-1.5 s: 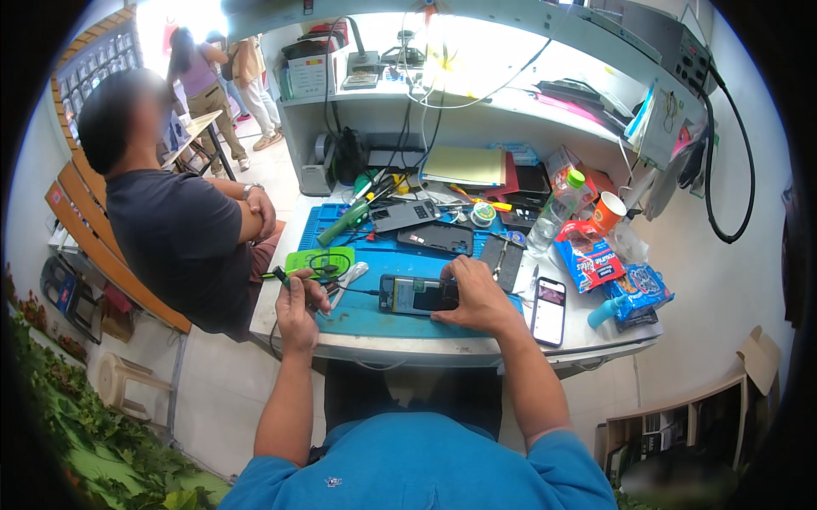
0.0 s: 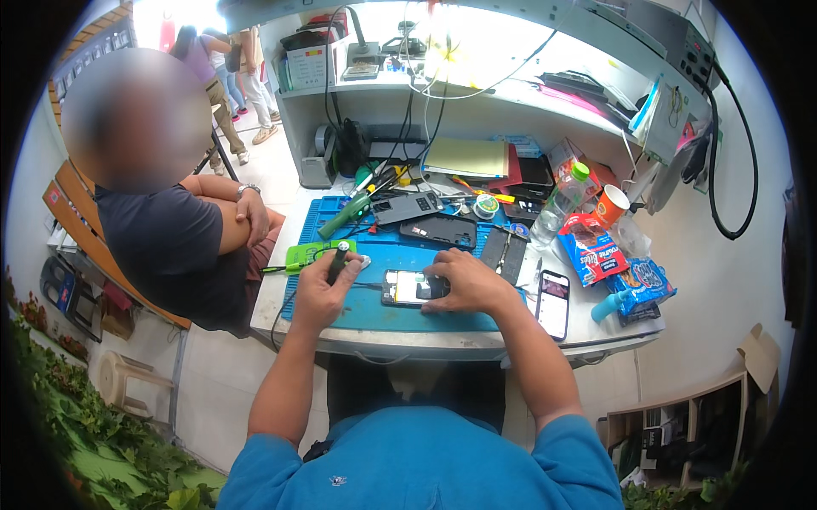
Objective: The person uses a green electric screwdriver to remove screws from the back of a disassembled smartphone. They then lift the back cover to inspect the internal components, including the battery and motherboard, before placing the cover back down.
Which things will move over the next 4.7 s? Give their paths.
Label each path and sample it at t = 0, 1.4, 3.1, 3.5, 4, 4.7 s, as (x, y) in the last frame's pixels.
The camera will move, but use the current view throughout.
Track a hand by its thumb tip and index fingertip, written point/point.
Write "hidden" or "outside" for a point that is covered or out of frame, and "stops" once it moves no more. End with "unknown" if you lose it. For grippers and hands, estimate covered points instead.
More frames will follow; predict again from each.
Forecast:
small black and green screwdriver: (337, 264) (395, 206) (394, 190) (390, 190) (410, 201) (410, 203)
left hand: (356, 263)/(357, 263) (416, 221)/(410, 208) (412, 207)/(404, 186) (409, 204)/(400, 186) (427, 223)/(421, 201) (426, 226)/(421, 205)
right hand: (427, 309)/(429, 274) (438, 322)/(451, 300) (462, 262)/(459, 261) (468, 272)/(463, 266) (474, 273)/(470, 271) (469, 277)/(465, 270)

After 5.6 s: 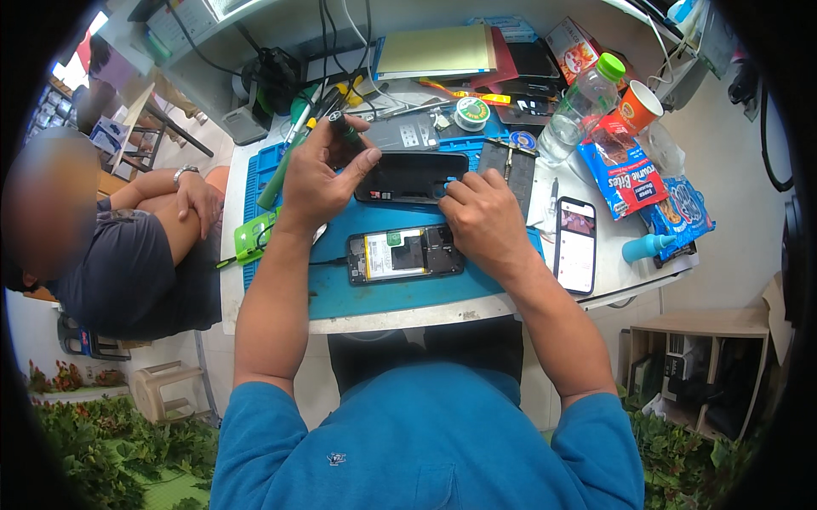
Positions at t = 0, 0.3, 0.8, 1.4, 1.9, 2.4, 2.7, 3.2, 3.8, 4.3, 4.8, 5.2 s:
small black and green screwdriver: (346, 133) (348, 132) (356, 141) (363, 139) (360, 133) (347, 132) (349, 126) (334, 126) (320, 123) (307, 123) (340, 153) (374, 172)
left hand: (379, 156)/(365, 130) (379, 157)/(365, 131) (385, 163)/(369, 137) (392, 160)/(376, 133) (387, 155)/(369, 126) (376, 152)/(358, 124) (379, 146)/(359, 117) (367, 143)/(347, 115) (356, 140)/(334, 110) (325, 129)/(325, 119) (356, 177)/(351, 168) (375, 200)/(371, 185)
right hand: (455, 210)/(453, 213) (455, 210)/(453, 213) (459, 213)/(452, 210) (455, 213)/(451, 203) (399, 414)/(423, 410) (451, 416)/(427, 447) (466, 275)/(459, 249) (458, 202)/(448, 145) (457, 206)/(444, 148) (457, 209)/(446, 149) (458, 212)/(451, 154) (452, 209)/(450, 155)

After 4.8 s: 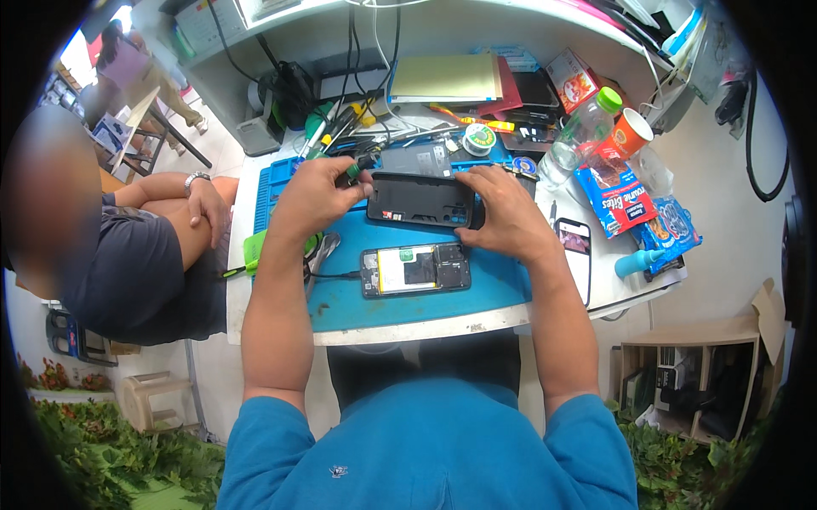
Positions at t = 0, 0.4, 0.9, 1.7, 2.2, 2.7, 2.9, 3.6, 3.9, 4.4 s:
black phone back cover: (420, 200) (424, 199) (453, 161) (449, 151) stops
small black and green screwdriver: (354, 171) (384, 191) (327, 155) hidden hidden hidden hidden hidden hidden hidden
green electric screwdriver: (289, 194) (289, 194) hidden hidden (312, 169) (267, 296) (330, 390) (330, 376) (354, 377) (369, 369)
left hand: (369, 194)/(363, 186) (384, 218)/(380, 203) (338, 166)/(326, 163) (323, 157)/(319, 142) (325, 175)/(307, 153) (276, 215)/(291, 221) (320, 348)/(346, 317) (317, 354)/(320, 306) (343, 355)/(348, 310) (364, 356)/(366, 315)
right hand: (463, 231)/(459, 176) (457, 228)/(457, 177) (483, 195)/(498, 147) (464, 189)/(483, 159) (439, 289)/(456, 231) (449, 286)/(449, 234) (443, 300)/(450, 250) (447, 306)/(466, 243) stops

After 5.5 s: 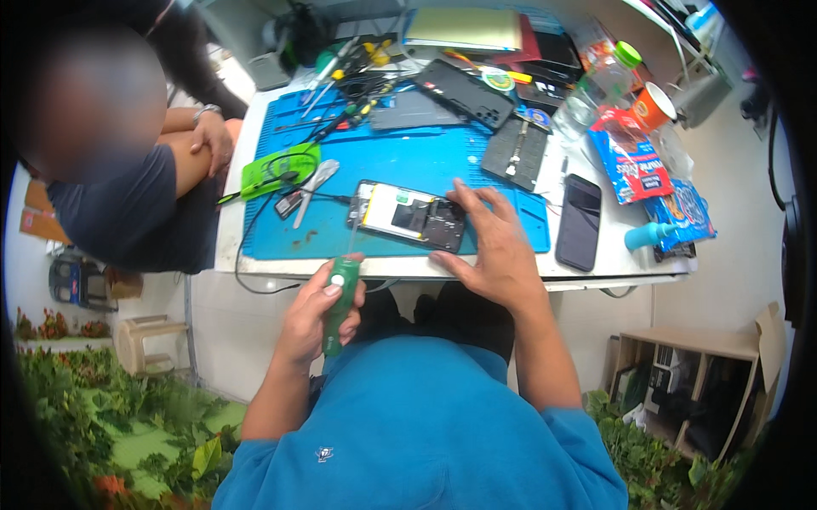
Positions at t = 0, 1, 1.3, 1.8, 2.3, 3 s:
green electric screwdriver: (338, 301) (379, 327) (375, 328) (379, 339) stops
left hand: (333, 284)/(359, 256) (370, 294)/(406, 283) (381, 313)/(397, 281) (388, 330)/(407, 299) (391, 328)/(409, 301) (400, 314)/(416, 313)
right hand: (438, 256)/(459, 182) (459, 248)/(463, 180) stops

